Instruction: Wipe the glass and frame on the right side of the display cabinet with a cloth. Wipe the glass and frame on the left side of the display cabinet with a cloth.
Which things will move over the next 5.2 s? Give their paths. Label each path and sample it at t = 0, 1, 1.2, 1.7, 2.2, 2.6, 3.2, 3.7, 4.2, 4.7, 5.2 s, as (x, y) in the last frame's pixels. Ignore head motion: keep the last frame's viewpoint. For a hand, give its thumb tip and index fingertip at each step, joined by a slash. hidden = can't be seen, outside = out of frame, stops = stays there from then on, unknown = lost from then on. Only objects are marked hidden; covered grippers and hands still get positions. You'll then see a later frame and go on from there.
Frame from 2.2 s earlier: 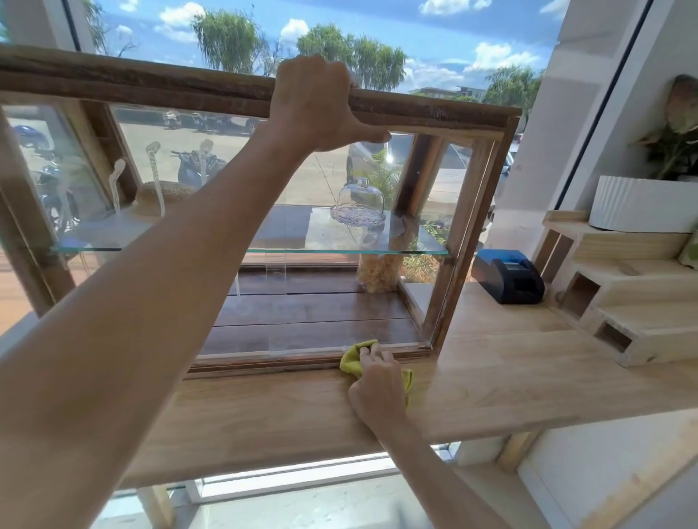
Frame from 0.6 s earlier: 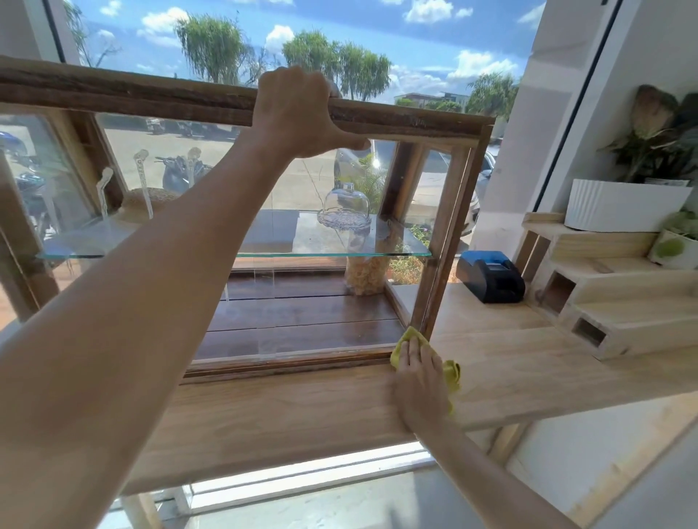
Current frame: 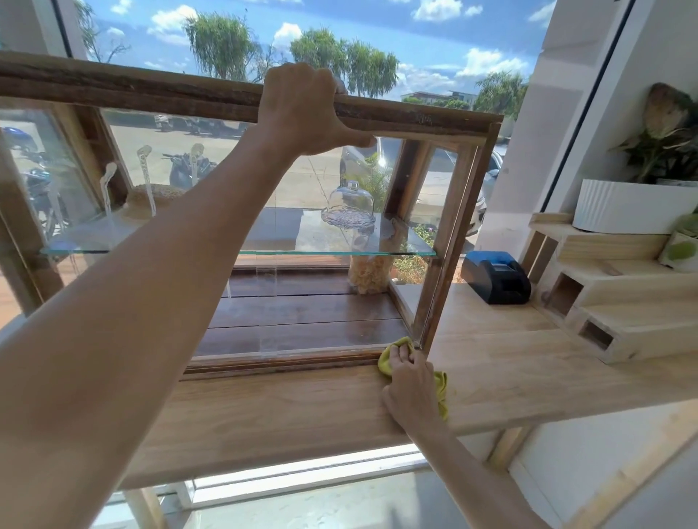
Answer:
yellow cleaning cloth: (401, 362) (346, 346) (334, 284) (322, 248) (280, 207) (258, 190) (228, 197) (235, 288) (215, 265) (235, 188) (228, 292)
left hand: (384, 138)/(340, 107) (352, 138)/(329, 98) (318, 131)/(294, 91) (232, 126)/(212, 84) (114, 113)/(95, 60) (91, 113)/(74, 58) (85, 104)/(78, 60) (86, 111)/(75, 56) (93, 119)/(73, 58) (91, 115)/(70, 59) (85, 109)/(78, 59)
right hand: (395, 376)/(395, 340) (360, 374)/(344, 328) (355, 310)/(337, 268) (300, 259)/(318, 208) (263, 220)/(260, 160) (244, 200)/(227, 142) (223, 206)/(182, 162) (237, 306)/(197, 278) (225, 272)/(190, 254) (230, 195)/(190, 157) (245, 298)/(192, 281)

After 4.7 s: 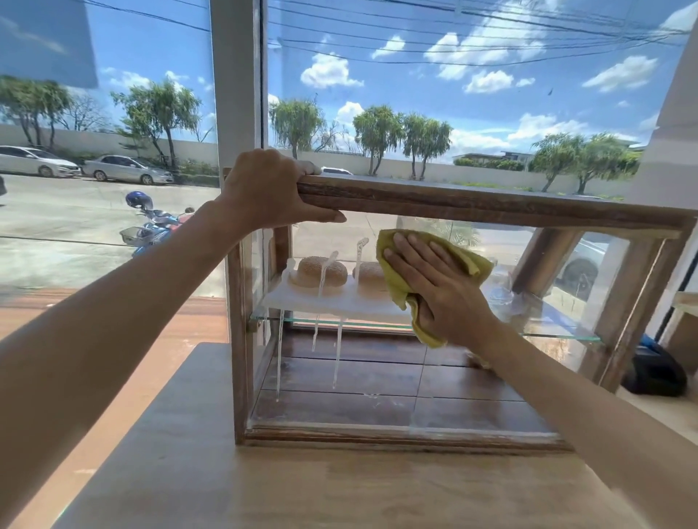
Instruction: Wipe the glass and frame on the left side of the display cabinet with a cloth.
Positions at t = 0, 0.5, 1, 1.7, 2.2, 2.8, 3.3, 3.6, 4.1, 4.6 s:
yellow cleaning cloth: (428, 275) (397, 367) (387, 415) (429, 263) (363, 257) (333, 343) (333, 410) (367, 303) (358, 254) (337, 323)
left hand: (348, 222)/(316, 175) (351, 219)/(322, 175) (348, 218)/(322, 175) (323, 216)/(297, 172) (323, 214)/(295, 176) (322, 211)/(295, 177) (324, 213)/(293, 179) (325, 219)/(297, 171) (322, 213)/(295, 167) (324, 212)/(299, 171)
right hand: (418, 280)/(392, 247) (410, 374)/(366, 353) (392, 424)/(358, 406) (429, 287)/(405, 240) (366, 271)/(331, 238) (347, 360)/(308, 336) (337, 427)/(310, 415) (390, 321)/(363, 289) (367, 261)/(336, 231) (348, 333)/(313, 310)

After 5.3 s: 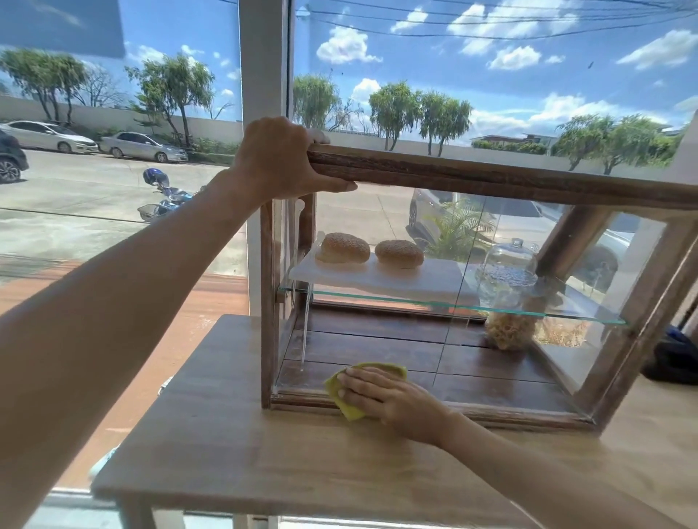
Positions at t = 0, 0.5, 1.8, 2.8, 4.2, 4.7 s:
yellow cleaning cloth: (362, 386) (398, 378) (430, 421) (307, 434) (339, 402) (345, 405)
right hand: (368, 395)/(345, 384) (407, 394)/(375, 368) (438, 439)/(436, 385) (313, 433)/(322, 381) (346, 419)/(310, 391) (356, 421)/(320, 396)

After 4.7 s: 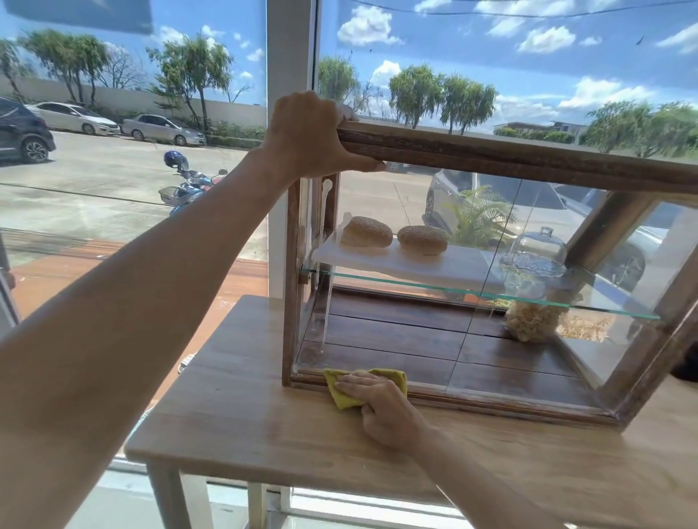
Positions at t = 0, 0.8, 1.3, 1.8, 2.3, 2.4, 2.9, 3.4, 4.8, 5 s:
yellow cleaning cloth: (363, 386) (375, 392) (421, 235) (402, 213) (350, 200) (346, 200) (330, 297) (328, 294) (325, 337) (321, 364)
left hand: (389, 162)/(353, 130) (391, 161)/(354, 131) (368, 162)/(349, 118) (356, 155)/(334, 119) (358, 156)/(336, 120) (359, 157)/(337, 118) (358, 155)/(336, 118) (358, 154)/(336, 120) (363, 154)/(336, 119) (373, 158)/(343, 119)
right hand: (374, 402)/(339, 377) (384, 399)/(351, 378) (416, 253)/(397, 217) (393, 237)/(377, 197) (341, 223)/(325, 186) (335, 222)/(317, 186) (338, 311)/(305, 289) (331, 311)/(305, 285) (330, 347)/(304, 343) (325, 376)/(305, 370)

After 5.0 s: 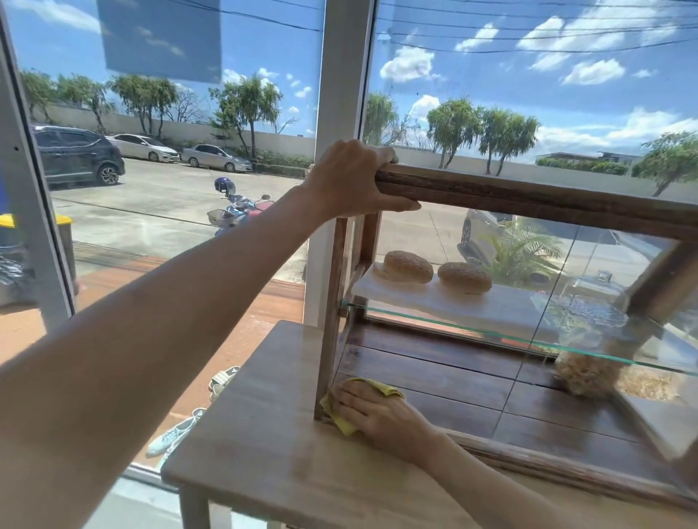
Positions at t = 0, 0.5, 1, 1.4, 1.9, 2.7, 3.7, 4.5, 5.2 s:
yellow cleaning cloth: (354, 401) (380, 340) (349, 414) (375, 430) (369, 420) (433, 452) (347, 427) (360, 417) (378, 422)
right hand: (358, 415)/(337, 406) (387, 352)/(363, 329) (359, 429)/(328, 404) (381, 449)/(350, 425) (381, 437)/(343, 407) (424, 503)/(421, 450) (342, 441)/(339, 402) (356, 440)/(329, 397) (375, 439)/(345, 399)

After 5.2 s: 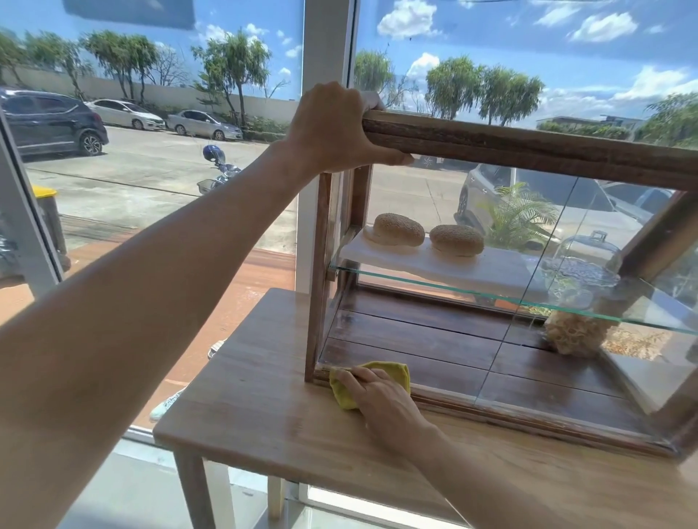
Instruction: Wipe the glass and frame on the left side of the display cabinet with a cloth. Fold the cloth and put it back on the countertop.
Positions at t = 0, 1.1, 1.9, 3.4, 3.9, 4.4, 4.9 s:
yellow cleaning cloth: (369, 382) (419, 262) (406, 376) (494, 254) outside outside outside
left hand: (416, 155)/(382, 116) (415, 157)/(379, 117) (415, 158)/(385, 110) (557, 178)/(539, 192) outside outside outside
right hand: (366, 398)/(336, 361) (432, 282)/(406, 255) (411, 394)/(385, 374) (537, 239)/(568, 213) outside outside outside

